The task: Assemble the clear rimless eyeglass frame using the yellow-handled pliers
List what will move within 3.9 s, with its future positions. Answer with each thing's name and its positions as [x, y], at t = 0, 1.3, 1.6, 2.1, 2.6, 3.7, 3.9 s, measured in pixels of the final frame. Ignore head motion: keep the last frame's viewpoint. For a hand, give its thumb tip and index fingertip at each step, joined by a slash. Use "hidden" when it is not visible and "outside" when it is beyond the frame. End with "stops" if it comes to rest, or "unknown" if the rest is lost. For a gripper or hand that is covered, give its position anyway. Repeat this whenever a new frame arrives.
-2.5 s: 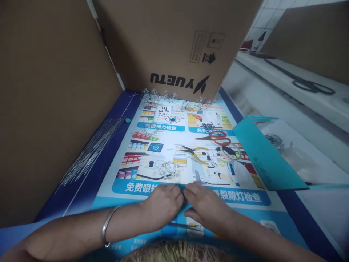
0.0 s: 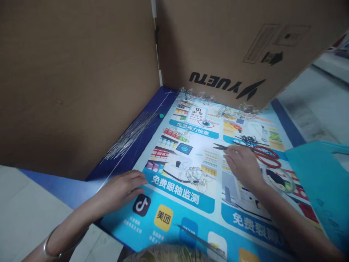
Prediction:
yellow-handled pliers: [225, 149] [238, 153] [242, 155] [234, 149] [245, 121] [183, 142] [185, 146]
bunch of thin dark metal rods: [200, 240] [217, 202] [218, 202] [216, 201] [223, 205] stops
left hand: [142, 188]/[149, 185] [226, 160]/[225, 160] [240, 162]/[236, 163] [235, 147]/[233, 143] [249, 124]/[246, 126] [188, 142]/[183, 143] [188, 146]/[184, 146]
right hand: [227, 155]/[224, 153] [221, 205]/[221, 207] [220, 204]/[222, 205] [214, 202]/[221, 201] [229, 197]/[221, 192] [231, 192]/[228, 189] [225, 213]/[224, 210]

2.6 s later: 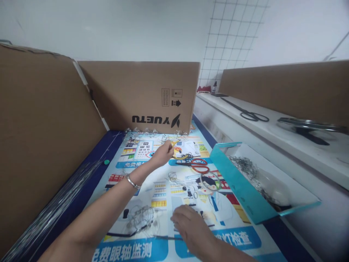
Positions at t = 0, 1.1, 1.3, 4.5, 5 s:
yellow-handled pliers: [172, 146] [123, 185] [127, 189] hidden hidden
clear thin-wire eyeglass frame: hidden hidden hidden [142, 186] [149, 180]
left hand: [172, 149]/[172, 151] [126, 185]/[122, 187] [128, 188]/[125, 190] [144, 251]/[151, 246] [143, 183]/[142, 187]
right hand: [177, 224]/[171, 223] [176, 218]/[175, 216] [175, 247]/[175, 243] [147, 181]/[146, 186] [151, 179]/[151, 185]

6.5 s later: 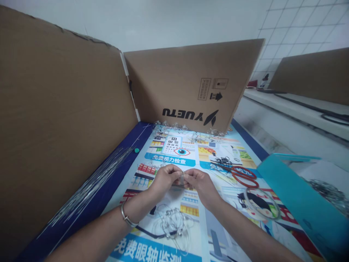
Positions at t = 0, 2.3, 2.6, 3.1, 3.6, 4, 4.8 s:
yellow-handled pliers: hidden [223, 214] [196, 187] [196, 189] [195, 190] [196, 190] [199, 195]
clear thin-wire eyeglass frame: [183, 177] [175, 171] [174, 176] [178, 179] stops
left hand: [183, 174]/[182, 175] [175, 163]/[173, 168] [176, 164]/[173, 169] [180, 170]/[177, 174] [181, 171]/[178, 175] stops
right hand: [184, 176]/[185, 178] [223, 221]/[217, 209] [194, 191]/[193, 182] [198, 193]/[195, 184] [201, 192]/[195, 185] [201, 193]/[195, 184] [197, 199]/[194, 193]

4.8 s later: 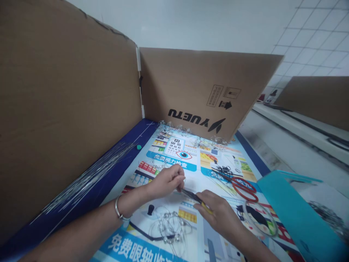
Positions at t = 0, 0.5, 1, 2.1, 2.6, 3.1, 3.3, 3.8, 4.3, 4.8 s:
yellow-handled pliers: [199, 201] [199, 196] [195, 200] [192, 202] [197, 209] [197, 208] [197, 204] [199, 201] [196, 205] [195, 207]
clear thin-wire eyeglass frame: [182, 185] [181, 185] [181, 190] [179, 190] [181, 194] [184, 196] [183, 189] [183, 189] [186, 194] [183, 190]
left hand: [184, 177]/[182, 180] [181, 176]/[181, 180] [186, 181]/[184, 187] [186, 183]/[184, 188] [186, 186]/[185, 194] [184, 190]/[185, 194] [185, 182]/[185, 188] [183, 186]/[183, 189] [186, 189]/[185, 193] [187, 188]/[188, 186]
right hand: [197, 204]/[194, 198] [199, 200]/[198, 191] [202, 203]/[195, 194] [199, 206]/[193, 197] [195, 213]/[191, 206] [193, 213]/[190, 211] [194, 211]/[191, 204] [195, 206]/[193, 201] [191, 209]/[190, 203] [191, 211]/[188, 203]

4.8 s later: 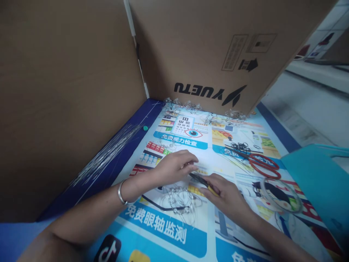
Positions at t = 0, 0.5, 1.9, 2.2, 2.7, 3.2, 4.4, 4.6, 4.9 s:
yellow-handled pliers: [206, 183] [206, 184] [208, 187] [207, 188] [211, 188] [212, 188] stops
clear wire eyeglass frame with crystal beads: hidden [178, 195] [188, 196] [190, 198] [193, 200] [194, 202] [201, 204] stops
left hand: [196, 166]/[198, 164] [173, 189]/[170, 192] [177, 191]/[173, 195] [182, 193]/[175, 196] [186, 184]/[181, 191] [189, 180]/[193, 191] [205, 247]/[208, 212] [204, 246]/[210, 218] [189, 193]/[188, 194]
right hand: [201, 187]/[198, 180] [201, 188]/[201, 180] [203, 193]/[200, 190] [201, 193]/[198, 191] [205, 194]/[201, 191] [205, 194]/[202, 192] [209, 195]/[205, 194] stops

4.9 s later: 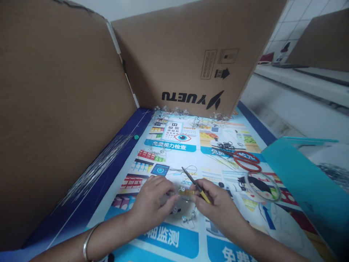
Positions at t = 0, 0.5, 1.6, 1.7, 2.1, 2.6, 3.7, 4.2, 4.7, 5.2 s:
yellow-handled pliers: [199, 188] [197, 187] [197, 189] [196, 189] [195, 187] [193, 190] [193, 192] [192, 192] [192, 192] [193, 195]
clear wire eyeglass frame with crystal beads: [186, 204] [185, 200] [181, 204] [181, 204] [181, 207] [181, 207] [180, 208] [179, 207] [179, 205] [178, 204]
left hand: [177, 195]/[176, 197] [176, 196]/[174, 196] [169, 199]/[174, 199] [169, 199]/[172, 200] [171, 202]/[171, 205] [172, 201]/[172, 205] [176, 202]/[185, 196] [173, 204]/[178, 201] [172, 204]/[182, 199] [170, 206]/[176, 207]
right hand: [194, 196]/[191, 194] [190, 194]/[190, 185] [192, 194]/[191, 188] [193, 194]/[192, 187] [192, 191]/[193, 182] [192, 193]/[191, 187] [191, 196]/[190, 189] stops

